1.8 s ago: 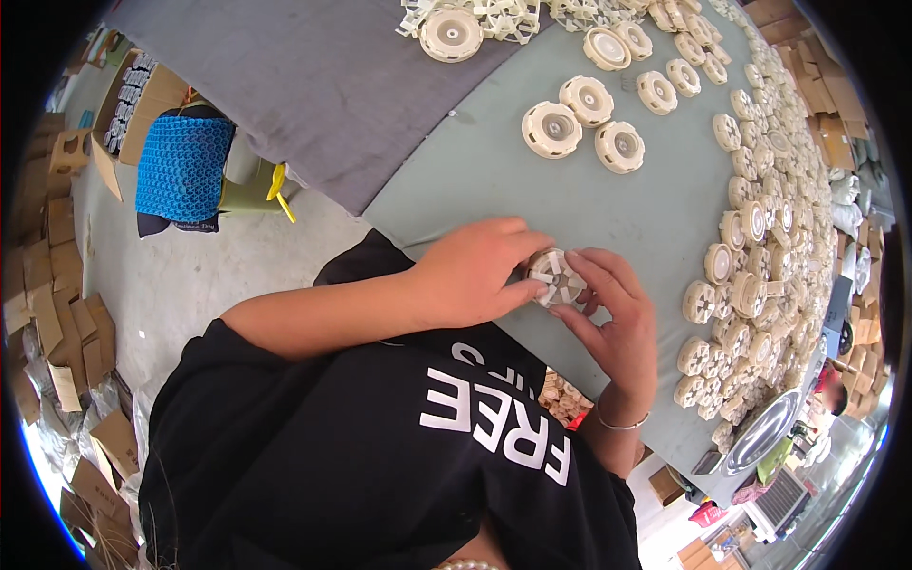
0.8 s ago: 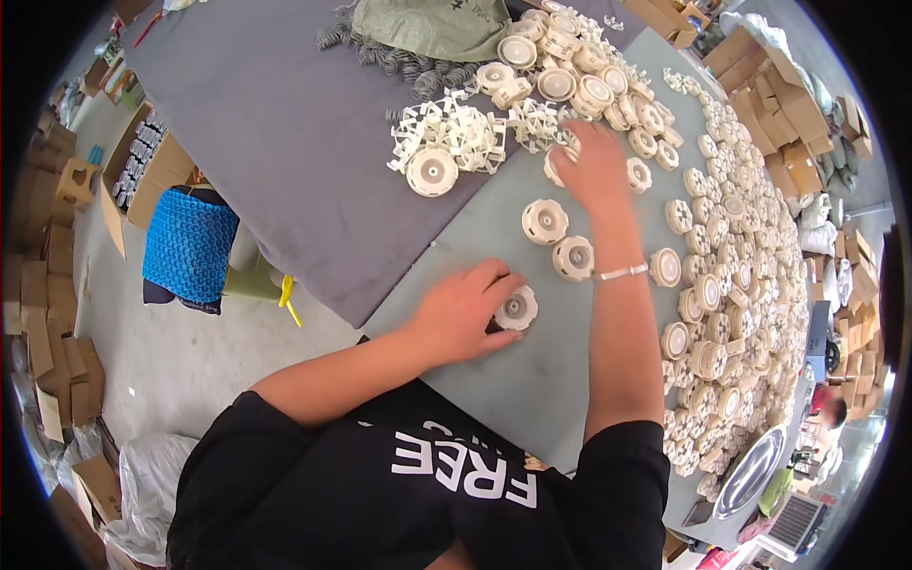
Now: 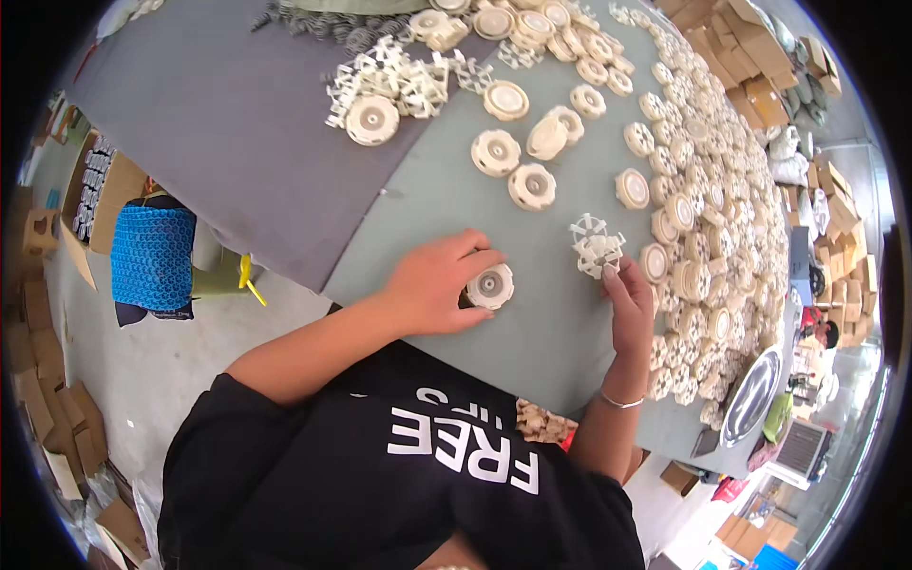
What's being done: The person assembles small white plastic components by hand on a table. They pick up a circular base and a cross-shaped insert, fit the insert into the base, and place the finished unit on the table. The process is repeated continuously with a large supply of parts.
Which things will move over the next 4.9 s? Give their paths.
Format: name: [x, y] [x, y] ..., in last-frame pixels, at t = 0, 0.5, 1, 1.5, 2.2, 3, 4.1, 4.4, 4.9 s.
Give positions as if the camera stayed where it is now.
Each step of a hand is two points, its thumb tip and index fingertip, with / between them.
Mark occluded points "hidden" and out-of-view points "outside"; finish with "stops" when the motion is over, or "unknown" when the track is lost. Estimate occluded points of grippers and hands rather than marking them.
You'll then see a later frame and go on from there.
round cream plastic base: [490, 285] [496, 311] [499, 311] [493, 315] [567, 313] [643, 310] [643, 310] hidden hidden
round cream plastic base: [532, 185] [532, 185] [532, 185] [532, 185] [529, 185] [488, 310] [493, 307] [647, 284] hidden
round cream plastic base: [494, 152] [494, 152] [494, 152] [494, 152] [494, 152] [494, 152] [494, 152] [494, 152] [489, 206]
white spoked plastic insert: [598, 256] [550, 321] [554, 304] [495, 313] [567, 312] [646, 310] [646, 310] hidden hidden
white spoked plastic insert: hidden hidden hidden hidden [602, 248] [538, 276] [491, 304] [646, 281] hidden
white spoked plastic insert: hidden [614, 242] [614, 242] [614, 242] [614, 242] [614, 242] [614, 242] [614, 242] [540, 266]
white spoked plastic insert: hidden [623, 263] [623, 263] [623, 263] [623, 263] [623, 263] [623, 263] [623, 263] [563, 280]
left hand: [484, 315]/[501, 261] [480, 341]/[510, 286] [490, 319]/[486, 277] [490, 323]/[489, 287] [506, 212]/[509, 160] [450, 329]/[475, 271] [485, 316]/[501, 274] [474, 264]/[477, 232] [491, 227]/[482, 183]
right hand: [606, 270]/[603, 260] [572, 326]/[575, 311] [548, 337]/[555, 285] [493, 353]/[501, 293] [595, 264]/[626, 236] [524, 296]/[550, 256] [466, 338]/[508, 291] [613, 304]/[648, 282] [557, 295]/[576, 253]

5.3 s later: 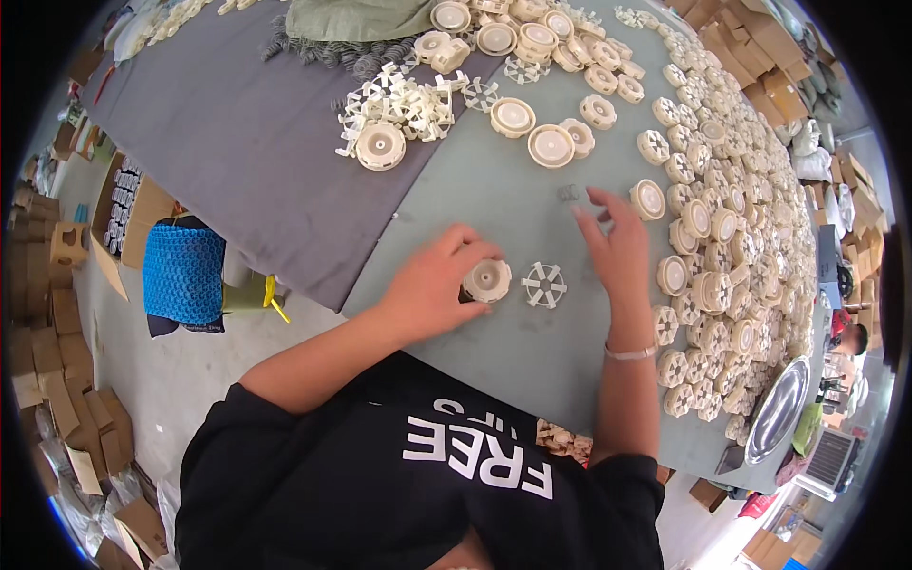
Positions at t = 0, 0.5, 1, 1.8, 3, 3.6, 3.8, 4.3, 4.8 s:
round cream plastic base: [486, 279] [488, 283] [486, 284] [496, 294] [570, 272] hidden hidden hidden hidden
round cream plastic base: [550, 145] [550, 145] [550, 145] [550, 145] [550, 145] [535, 203] [523, 292] [526, 300] [528, 300]
white spoked plastic insert: [543, 285] [543, 285] [552, 280] [550, 278] [570, 269] hidden hidden hidden hidden
white spoked plastic insert: [594, 283] [617, 264] [617, 264] [617, 264] [617, 264] [585, 292] [578, 300] [578, 300] [590, 288]
metal coil spring: [569, 194] [571, 271] [481, 281] [490, 293] hidden hidden hidden hidden hidden
left hand: [488, 307]/[493, 250] [486, 280]/[478, 230] [484, 293]/[498, 255] [488, 311]/[493, 283] [479, 291]/[474, 250] [537, 219]/[533, 190] [522, 241]/[515, 213] [516, 279]/[529, 254] [515, 327]/[536, 273]
right hand: [579, 217]/[589, 199] [549, 280]/[559, 256] [552, 307]/[562, 261] [549, 307]/[561, 259] [578, 299]/[594, 259] [574, 306]/[592, 267] [548, 307]/[566, 268] [535, 312]/[543, 288] [581, 314]/[596, 270]

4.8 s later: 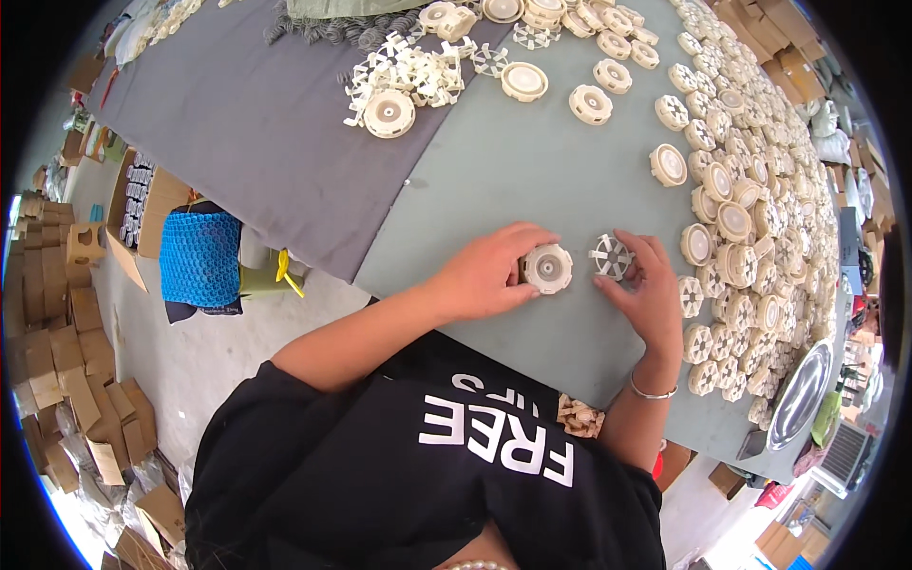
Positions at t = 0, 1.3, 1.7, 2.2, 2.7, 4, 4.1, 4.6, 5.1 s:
round cream plastic base: [524, 81] [530, 91] [498, 274] [498, 274] [498, 274] [437, 200] [431, 199] [437, 205] [434, 194]
round cream plastic base: [590, 104] [577, 94] [512, 311] stops
heap of white spoked inserts: [406, 73] [406, 73] [403, 77] [497, 127] [495, 135] [435, 95] [414, 98] stops
left hand: [534, 296]/[555, 240] [539, 138]/[536, 92] [514, 120]/[513, 71] [468, 146]/[476, 92] [389, 54]/[361, 45] [461, 232]/[436, 176] [447, 233]/[426, 185] [442, 236]/[436, 209] [455, 247]/[448, 217]
right hand: [602, 284]/[617, 238] [574, 129]/[584, 110] [532, 61]/[543, 34] [542, 111]/[547, 105] [443, 67]/[446, 43] [464, 153]/[464, 70] [476, 128]/[461, 59] [598, 13]/[624, 8] [566, 70]/[583, 61]

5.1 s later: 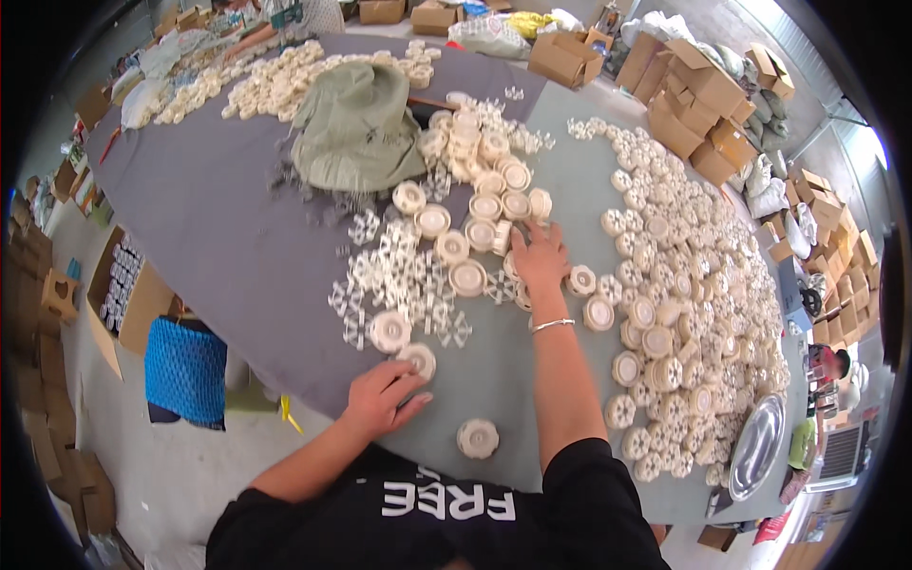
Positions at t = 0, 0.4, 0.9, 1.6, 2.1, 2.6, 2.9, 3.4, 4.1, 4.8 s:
round cream plastic base: [477, 437] [472, 425] [452, 407] stops
round cream plastic base: hidden [489, 331] [490, 324] [503, 415] [492, 418] stops
round cream plastic base: hidden [554, 410] [554, 410] [554, 410] [554, 410] [549, 426] [527, 431] [524, 425] stops
round cream plastic base: hidden [555, 323] [545, 384] stops
round cream plastic base: [580, 281] [580, 281] [580, 281] [580, 281] [539, 325] [541, 340] stops
bunch of metal springs: hidden hidden hidden hidden hidden [394, 386] [469, 431] [484, 445] [485, 442] [480, 436]
left hand: [430, 399]/[424, 377] [475, 444]/[479, 406] [479, 339]/[489, 319] [499, 442]/[505, 432] [463, 431]/[457, 389] [416, 388]/[413, 359] [457, 417]/[480, 407] [480, 452]/[493, 428] [483, 434]/[501, 430] [478, 422]/[495, 428]
right hand: [515, 233]/[529, 220] [569, 323]/[569, 309] [539, 338]/[548, 313] [585, 297]/[588, 303] [527, 335]/[536, 302] [544, 423]/[566, 391] [529, 431]/[549, 397] [486, 469]/[501, 434] [508, 448]/[505, 439] [555, 389]/[561, 373]

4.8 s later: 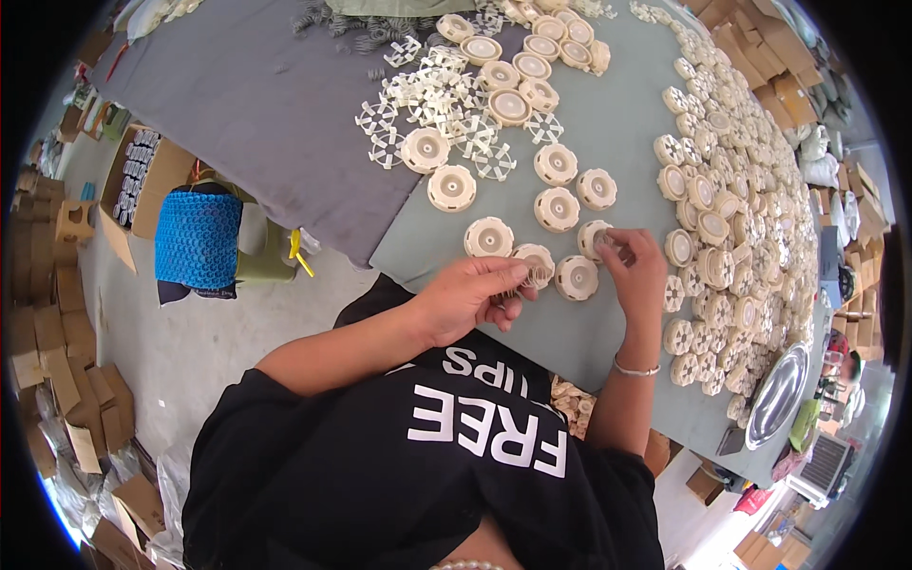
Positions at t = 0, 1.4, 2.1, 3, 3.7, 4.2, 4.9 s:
bunch of metal springs: [519, 285] [528, 284] [538, 282] [539, 285] [481, 308] [477, 340] [471, 380]
left hand: [518, 265]/[537, 278] [517, 285]/[531, 269] [525, 275]/[541, 270] [527, 271]/[526, 294] [487, 261]/[489, 296] [478, 331]/[466, 365] [511, 363]/[506, 384]
right hand: [602, 252]/[612, 235] [534, 303]/[541, 275] [530, 297]/[547, 276] [534, 292]/[549, 293] [515, 302]/[521, 303] [508, 369]/[524, 348] [613, 349]/[632, 332]

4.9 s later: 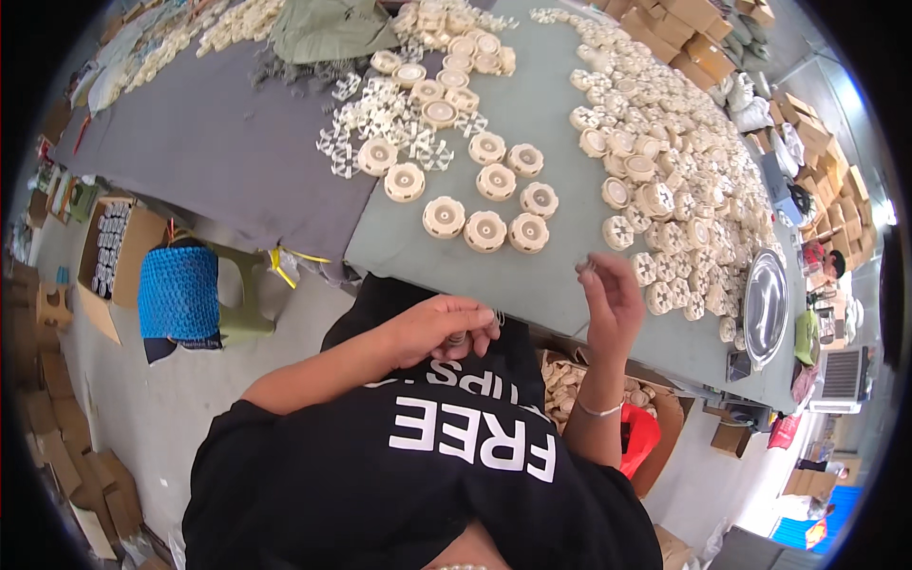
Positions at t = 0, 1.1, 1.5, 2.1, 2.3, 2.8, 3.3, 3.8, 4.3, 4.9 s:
bunch of metal springs: [456, 339] [457, 265] hidden hidden hidden hidden hidden hidden hidden hidden
tangled pair of metal springs: hidden [330, 104] [330, 104] [328, 110] [325, 109] [473, 170] [490, 155] [487, 160] [480, 159] hidden
left hand: [488, 311]/[490, 337] [446, 230]/[487, 252] [466, 217]/[489, 223] [328, 122]/[329, 106] [340, 128]/[338, 114] [469, 188]/[469, 178] [485, 177]/[487, 154] [486, 177]/[488, 182] [470, 160]/[486, 166] [425, 220]/[425, 195]
right hand: [578, 278]/[589, 257] [482, 259]/[486, 228] [506, 211]/[504, 197] [511, 193]/[502, 185] [533, 172]/[524, 156] [475, 198]/[483, 168] [503, 176]/[506, 163] [501, 173]/[505, 171] [500, 160]/[500, 145] [458, 227]/[455, 200]

